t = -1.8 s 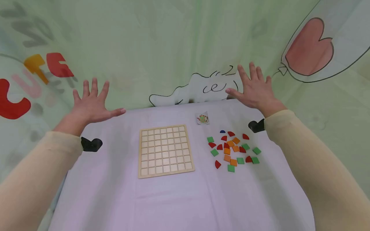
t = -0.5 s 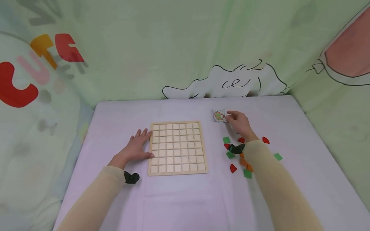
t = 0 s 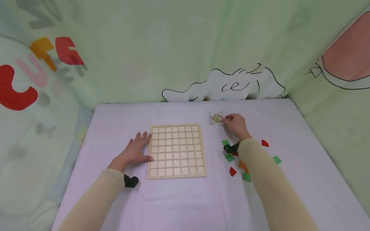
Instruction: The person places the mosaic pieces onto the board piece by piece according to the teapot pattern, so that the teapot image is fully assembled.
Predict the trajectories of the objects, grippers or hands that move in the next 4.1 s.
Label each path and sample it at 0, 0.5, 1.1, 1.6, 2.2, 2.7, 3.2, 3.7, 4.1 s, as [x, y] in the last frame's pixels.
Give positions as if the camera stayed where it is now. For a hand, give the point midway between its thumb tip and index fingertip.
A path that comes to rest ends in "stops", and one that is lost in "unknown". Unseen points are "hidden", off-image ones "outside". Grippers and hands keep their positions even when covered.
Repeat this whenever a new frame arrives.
teapot pattern card: [217, 118] [217, 123] [211, 134] stops
blue semicircle piece: hidden hidden hidden [240, 135] [240, 135] [240, 135] [240, 135] [239, 133] [217, 129]
right hand: [232, 119] [233, 126] [227, 137] [227, 138] [227, 138] [246, 130] [249, 136] [247, 134] [229, 130]

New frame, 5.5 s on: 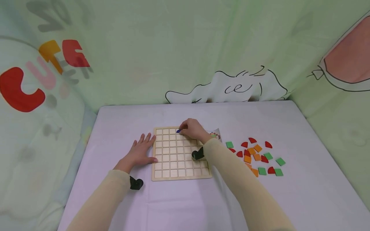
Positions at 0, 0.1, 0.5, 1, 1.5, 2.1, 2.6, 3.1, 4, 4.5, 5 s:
right hand: [188, 131] [188, 130] [189, 130] [198, 126] [237, 129] [268, 141] [267, 147] [268, 148] [269, 148] [259, 145] [253, 143]

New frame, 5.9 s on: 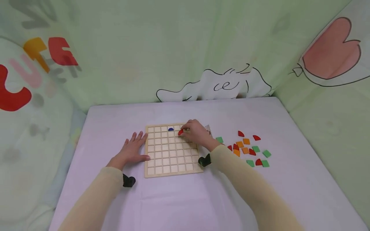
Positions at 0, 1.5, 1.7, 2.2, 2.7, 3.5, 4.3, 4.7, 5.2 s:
red quarter-circle piece: [181, 133] [165, 135] stops
right hand: [190, 132] [174, 134] [174, 134] [185, 129] [185, 134] [185, 129] [256, 138] [257, 143] [259, 140]

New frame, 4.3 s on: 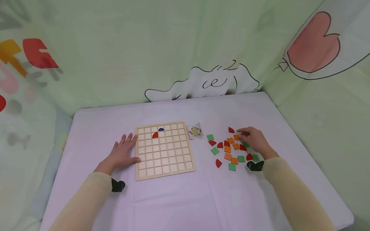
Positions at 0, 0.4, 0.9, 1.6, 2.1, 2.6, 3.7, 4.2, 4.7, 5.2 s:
orange square piece: [237, 137] [237, 137] [238, 136] [208, 125] [176, 133] [164, 133] stops
right hand: [246, 134] [247, 138] [248, 135] [219, 124] [187, 132] [173, 132] [174, 133] [179, 130] [220, 126] [244, 129]

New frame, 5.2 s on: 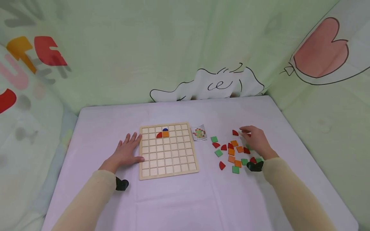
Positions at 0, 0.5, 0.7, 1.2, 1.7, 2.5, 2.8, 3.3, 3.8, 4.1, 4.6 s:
red quarter-circle piece: [235, 133] [235, 133] [234, 132] [218, 125] [181, 130] [172, 134] stops
right hand: [248, 132] [243, 134] [242, 133] [226, 126] [190, 131] [181, 134] [181, 133] [183, 133] [191, 128] [208, 127] [235, 132]

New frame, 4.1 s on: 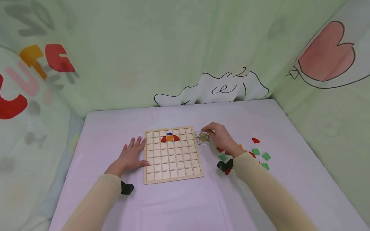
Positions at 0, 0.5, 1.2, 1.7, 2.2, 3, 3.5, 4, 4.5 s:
green square piece: [219, 143] [219, 143] [219, 143] [219, 143] [217, 138] [180, 139] [167, 144] [164, 144] [163, 145]
right hand: [212, 131] [239, 136] [228, 142] [229, 142] [226, 138] [191, 138] [177, 143] [174, 144] [173, 145]

